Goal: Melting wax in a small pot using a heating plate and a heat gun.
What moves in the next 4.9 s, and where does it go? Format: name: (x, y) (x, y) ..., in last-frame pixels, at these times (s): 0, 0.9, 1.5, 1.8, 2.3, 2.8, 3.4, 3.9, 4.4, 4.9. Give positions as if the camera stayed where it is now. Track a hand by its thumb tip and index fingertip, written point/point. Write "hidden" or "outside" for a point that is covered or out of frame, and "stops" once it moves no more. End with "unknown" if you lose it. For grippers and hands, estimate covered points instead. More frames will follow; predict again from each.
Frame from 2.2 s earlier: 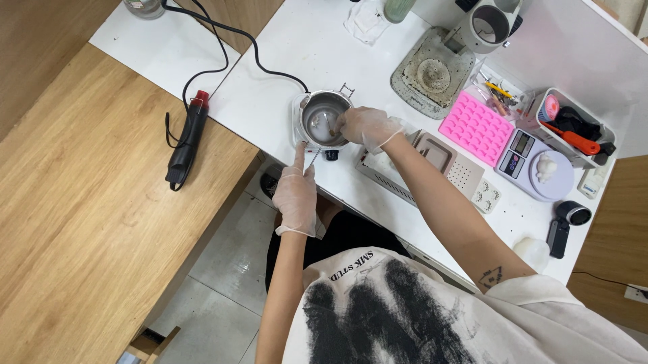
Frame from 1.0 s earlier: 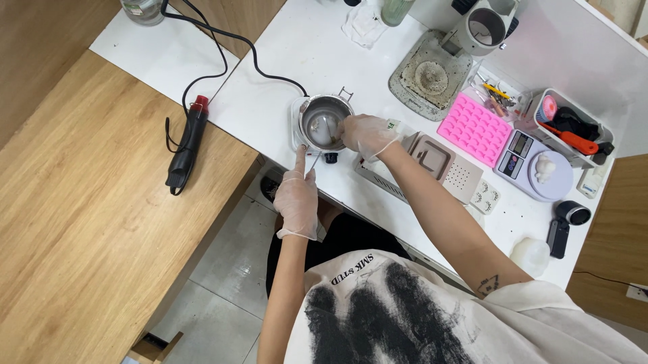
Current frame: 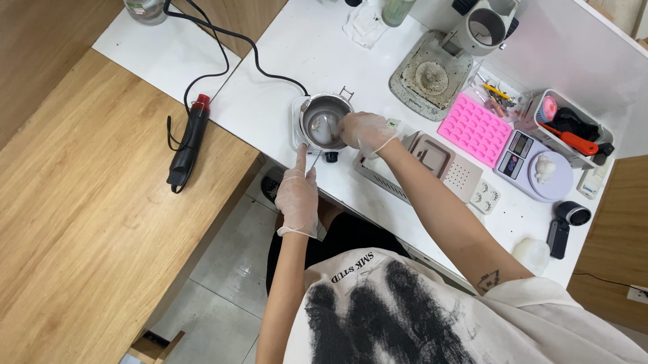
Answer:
right hand: (345, 134)/(338, 134) (358, 142)/(349, 140) (357, 136)/(346, 136) (351, 138)/(339, 136) (348, 137)/(339, 136) (346, 139)/(337, 138) (340, 139)/(331, 139) (345, 133)/(339, 131) stops

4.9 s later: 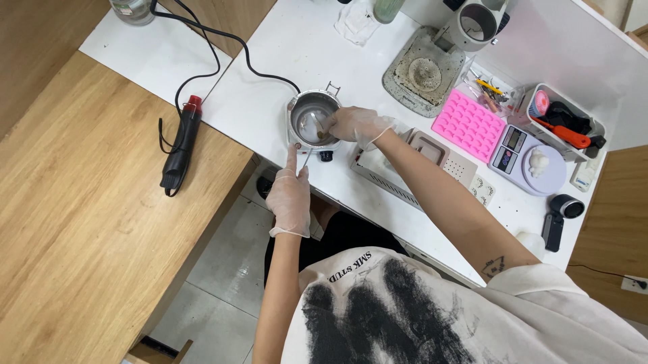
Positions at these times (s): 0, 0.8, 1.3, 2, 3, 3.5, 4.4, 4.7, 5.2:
right hand: (337, 132)/(328, 133) (336, 131)/(332, 133) (336, 129)/(327, 130) (335, 129)/(335, 128) (332, 126)/(323, 125) (323, 131)/(323, 127) (330, 130)/(334, 128) stops

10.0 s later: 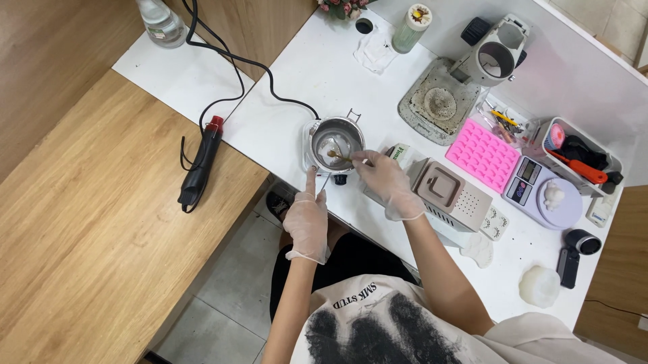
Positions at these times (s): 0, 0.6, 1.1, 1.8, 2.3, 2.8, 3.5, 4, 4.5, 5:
black heat gun with red nozzle: (201, 163) (201, 163) (201, 163) (217, 145) (312, 150) (351, 176) (366, 204) (353, 177) (364, 71) (310, 63)
left hand: (324, 194)/(309, 167) (325, 189)/(293, 167) (249, 168)/(225, 163) (226, 160)/(223, 166) (277, 171)/(310, 166) (286, 188)/(340, 184) (363, 206)/(375, 204) (346, 191)/(360, 185) (310, 197)/(330, 204) (312, 215)/(326, 217)
right hand: (357, 167)/(354, 161) (358, 180)/(354, 164) (373, 184)/(368, 169) (376, 182)/(370, 167) (332, 156)/(336, 108) (339, 167)/(362, 134) (351, 198)/(356, 161) (336, 167)/(345, 142) (347, 78)/(361, 62) (296, 76)/(310, 48)

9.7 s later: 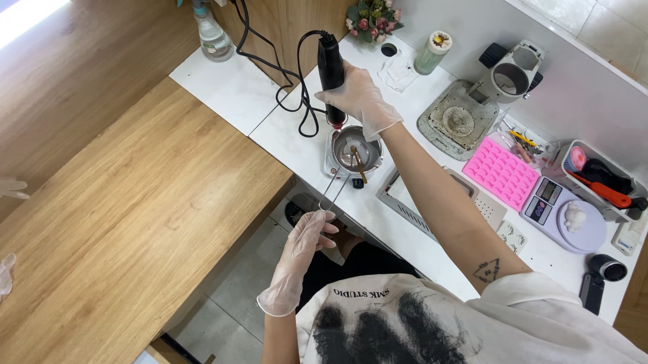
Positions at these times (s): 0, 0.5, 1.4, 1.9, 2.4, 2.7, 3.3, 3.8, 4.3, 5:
black heat gun with red nozzle: (332, 83) (332, 82) (325, 85) (313, 87) (315, 88) (348, 84) (392, 135) (396, 136) (393, 137) (383, 138)
left hand: (318, 213)/(333, 220) (320, 213)/(334, 219) (320, 213)/(333, 218) (320, 209)/(332, 215) (318, 211)/(330, 216) (318, 213)/(329, 218) (327, 217)/(339, 223) (323, 222)/(334, 227) (325, 222)/(335, 225) (334, 219)/(342, 226)
right hand: (319, 98)/(333, 75) (318, 98)/(333, 74) (313, 98)/(327, 70) (306, 103)/(316, 76) (306, 105)/(317, 75) (333, 106)/(350, 83) (379, 131)/(387, 126) (380, 134)/(390, 126) (375, 137)/(386, 126) (365, 142)/(377, 131)

